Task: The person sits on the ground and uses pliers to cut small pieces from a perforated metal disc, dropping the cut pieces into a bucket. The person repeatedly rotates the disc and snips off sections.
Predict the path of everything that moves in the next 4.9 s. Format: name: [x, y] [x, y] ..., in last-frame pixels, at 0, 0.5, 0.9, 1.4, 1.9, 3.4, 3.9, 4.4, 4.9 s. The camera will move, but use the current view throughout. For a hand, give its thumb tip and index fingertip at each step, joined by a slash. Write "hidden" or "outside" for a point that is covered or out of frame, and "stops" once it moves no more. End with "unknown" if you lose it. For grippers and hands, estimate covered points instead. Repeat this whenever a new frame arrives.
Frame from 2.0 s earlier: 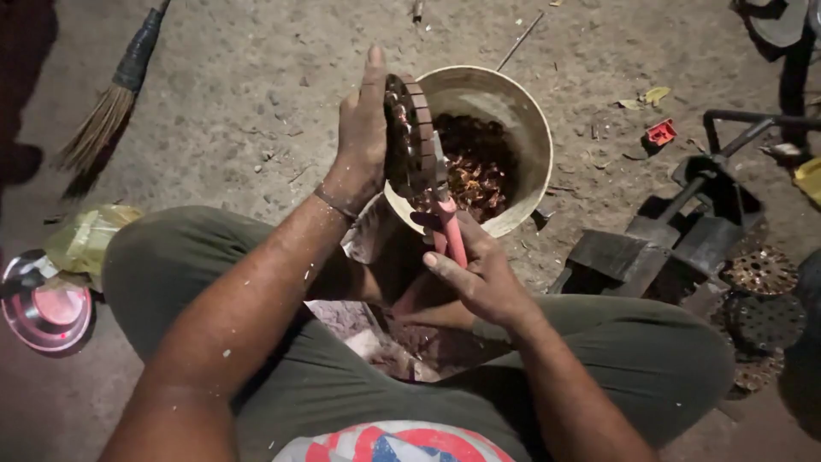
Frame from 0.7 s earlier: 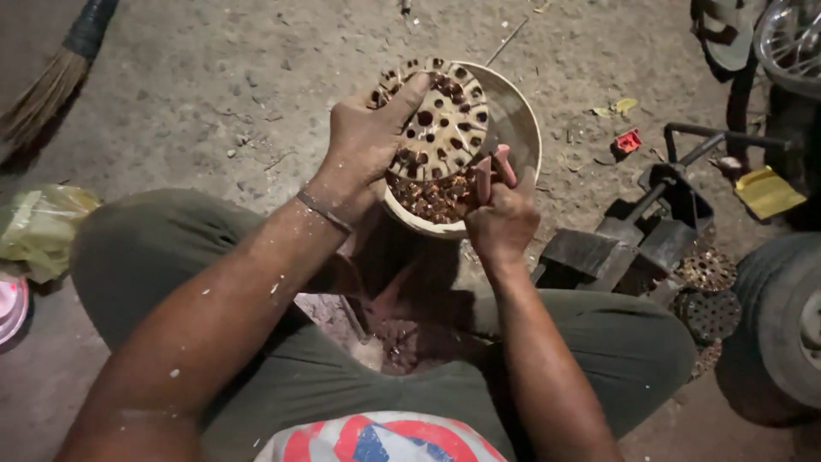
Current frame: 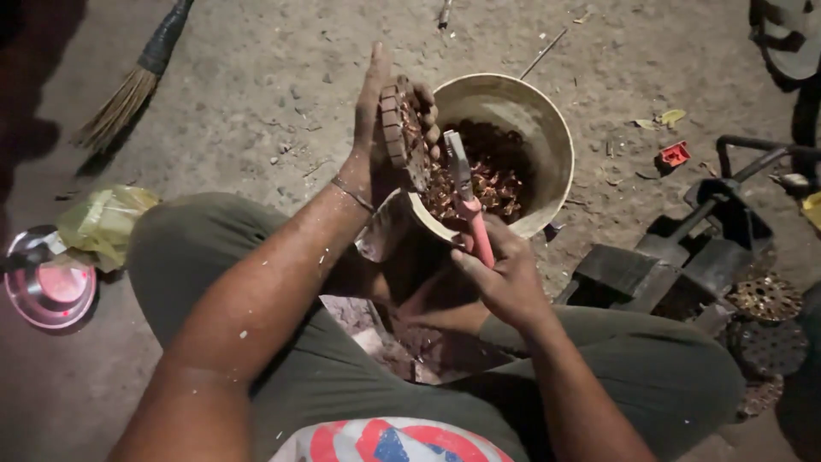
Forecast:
perforated metal disc with copper windings: [405, 133] [396, 123] [378, 117] [405, 143] [415, 145] [480, 92] [404, 84] [452, 107] [453, 111]
pink-handled pliers: [468, 208] [456, 230] [433, 237] [449, 224] [448, 226] [495, 190] [510, 176] [515, 192] [513, 202]
left hand: [373, 53]/[421, 104] [343, 24]/[395, 64] [342, 12]/[377, 52] [403, 54]/[403, 103] [386, 54]/[389, 103] [483, 47]/[491, 53] [422, 48]/[398, 43] [471, 83]/[445, 67] [458, 73]/[454, 71]
right hand: [456, 255]/[459, 219] [486, 300]/[438, 276] [477, 308]/[430, 294] [432, 271]/[434, 246] [435, 289]/[426, 247] [459, 228]/[447, 205] [470, 219]/[461, 208] [494, 257]/[474, 225] [500, 254]/[472, 236]

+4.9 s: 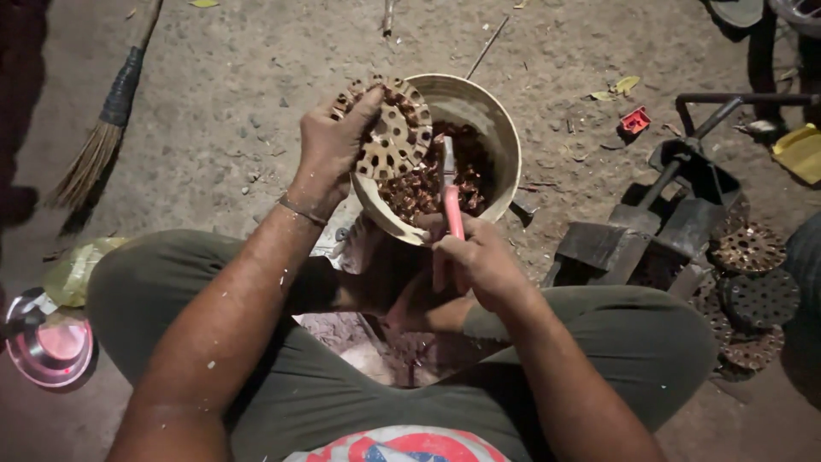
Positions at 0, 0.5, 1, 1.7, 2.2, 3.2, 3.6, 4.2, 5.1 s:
perforated metal disc with copper windings: [382, 127] [360, 122] [410, 160] [369, 180] [345, 157] [339, 180] [352, 165] [349, 155] [330, 148]
pink-handled pliers: [449, 198] [425, 203] [451, 183] [411, 206] [388, 218] [363, 257] [395, 235] [394, 235] [420, 218]
left hand: [377, 95]/[377, 92] [351, 92]/[348, 89] [387, 118]/[410, 139] [341, 103]/[390, 145] [315, 85]/[354, 133] [335, 123]/[373, 179] [357, 107]/[379, 158] [328, 87]/[365, 126] [332, 119]/[329, 107]
right hand: [443, 246]/[421, 233] [420, 248]/[392, 224] [446, 251]/[418, 198] [413, 272]/[399, 212] [388, 269]/[394, 229] [360, 330]/[348, 323] [411, 296]/[389, 237] [396, 294]/[381, 245] [408, 258]/[404, 244]

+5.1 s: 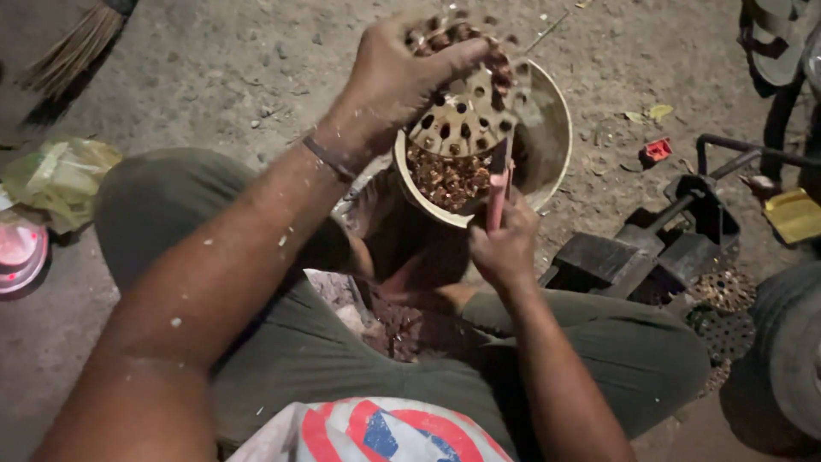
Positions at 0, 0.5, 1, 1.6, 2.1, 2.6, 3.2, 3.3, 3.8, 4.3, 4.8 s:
perforated metal disc with copper windings: [459, 85] [458, 71] [430, 97] [435, 101] [473, 82] [462, 87] [412, 113] [415, 110] [384, 94] [400, 100] [435, 128]
pink-handled pliers: [499, 184] [508, 156] [483, 176] [467, 183] [491, 185] [525, 154] [476, 173] [468, 190] [433, 211] [447, 191] [459, 206]
left hand: [482, 52]/[469, 39] outside/[454, 44] [410, 16]/[446, 75] [417, 17]/[435, 69] [472, 49]/[485, 41] [458, 50]/[474, 63] [403, 24]/[430, 92] [392, 11]/[426, 67] outside/[394, 29] outside/[391, 55] [421, 42]/[435, 92]
right hand: [476, 221]/[474, 207] [490, 202]/[497, 177] [468, 225]/[475, 185] [450, 234]/[455, 195] [459, 228]/[449, 217] [513, 159]/[515, 184] [475, 227]/[476, 190] [458, 237]/[461, 201] [442, 274]/[416, 237] [437, 233]/[442, 197] [433, 267]/[419, 242]

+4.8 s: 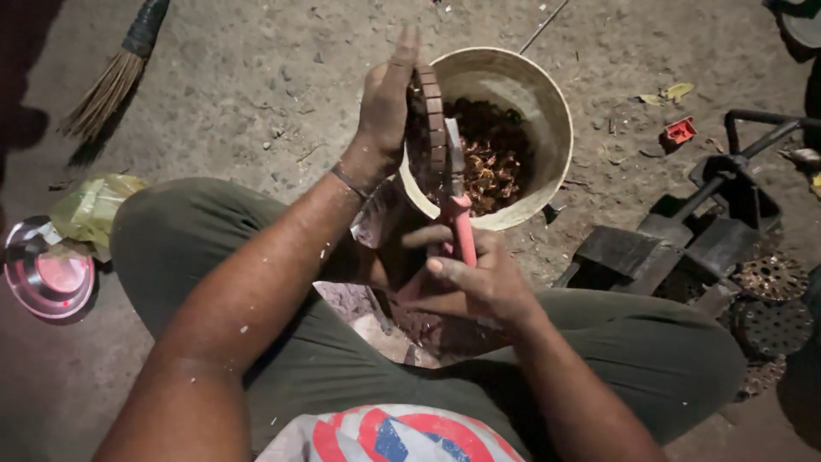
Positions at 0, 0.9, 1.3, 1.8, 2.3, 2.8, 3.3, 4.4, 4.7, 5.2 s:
perforated metal disc with copper windings: [427, 126] [452, 101] [444, 107] [448, 109] [470, 143] [419, 125] [414, 120] [415, 120] [414, 115] [416, 149]
pink-handled pliers: [459, 205] [503, 161] [488, 177] [500, 186] [528, 164] [472, 183] [458, 189] [456, 192] [450, 200] [424, 225]
left hand: [403, 38]/[424, 88] [467, 76]/[439, 50] [456, 81]/[430, 74] [460, 80]/[441, 74] [469, 94]/[467, 115] [400, 43]/[452, 99] [412, 46]/[425, 92] [416, 42]/[418, 97] [412, 37]/[411, 92] [418, 79]/[438, 139]
right hand: [435, 272]/[421, 247] [486, 196]/[497, 178] [472, 226]/[455, 203] [501, 219]/[467, 200] [511, 237]/[500, 180] [465, 237]/[468, 186] [451, 235]/[460, 196] [445, 234]/[457, 216] [433, 249]/[443, 210] [407, 292]/[401, 293]

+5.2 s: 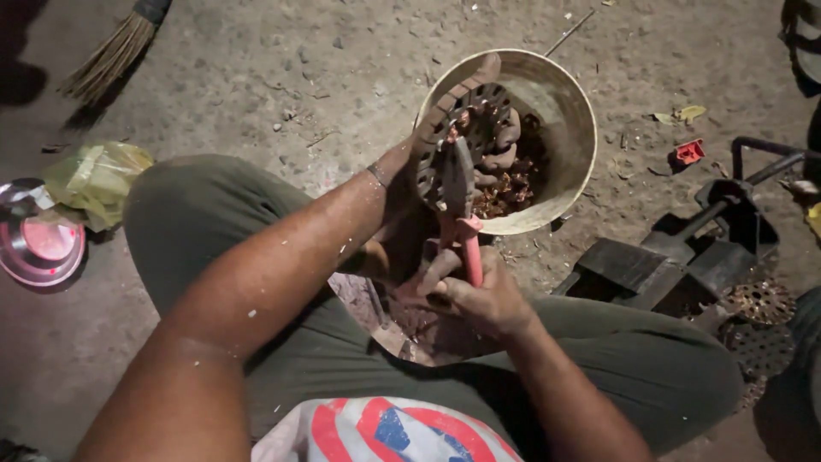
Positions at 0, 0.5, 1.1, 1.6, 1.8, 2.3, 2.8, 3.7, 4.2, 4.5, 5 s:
perforated metal disc with copper windings: [464, 145] [450, 133] [459, 123] [464, 114] [478, 114] [482, 103] [474, 95] [439, 124] [462, 129] [444, 117] [432, 124]
pink-handled pliers: [459, 223] [470, 205] [487, 202] [484, 205] [498, 216] [513, 192] [530, 166] [474, 214] [524, 174] [491, 186] [473, 219]
left hand: [477, 73]/[488, 136] [428, 61]/[455, 106] [453, 44]/[462, 94] [463, 19]/[470, 77] [466, 40]/[501, 63] [493, 68]/[488, 55] [466, 55]/[473, 58] [423, 36]/[454, 95] [445, 62]/[480, 96] [389, 40]/[451, 72] [396, 7]/[433, 83]
right hand: [437, 290]/[429, 290] [451, 242]/[447, 227] [477, 260]/[476, 210] [472, 259]/[465, 214] [468, 271]/[450, 246] [487, 220]/[490, 201] [518, 189]/[524, 196] [461, 257]/[468, 219] [513, 180]/[525, 205] [483, 233]/[493, 194] [464, 274]/[461, 226]

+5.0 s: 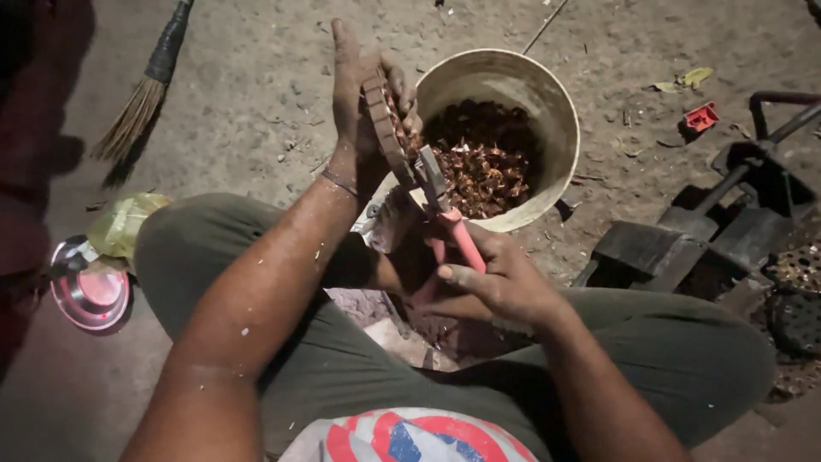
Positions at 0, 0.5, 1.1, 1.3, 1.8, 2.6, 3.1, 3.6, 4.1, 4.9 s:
perforated metal disc with copper windings: [390, 128] [402, 133] [401, 185] [407, 161] [415, 149] [427, 154] [427, 183] [438, 202] [426, 186] [409, 156]
pink-handled pliers: [446, 217] [444, 204] [446, 242] [459, 225] [450, 221] [450, 233] [450, 235] [480, 253] [485, 202] [488, 195]
left hand: [330, 21]/[384, 89] [359, 49]/[382, 91] [455, 133]/[457, 156] [412, 66]/[428, 126] [365, 69]/[394, 106] [421, 64]/[428, 119] [450, 101]/[450, 160] [463, 128]/[478, 179] [461, 115]/[470, 148] [397, 68]/[430, 123]
right hand: [443, 274]/[437, 226] [425, 230]/[432, 210] [460, 268]/[443, 253] [459, 271]/[438, 248] [441, 272]/[429, 236] [435, 277]/[433, 261] [444, 301]/[423, 296] [482, 342]/[467, 342] [478, 263]/[464, 242] [480, 257]/[447, 211]

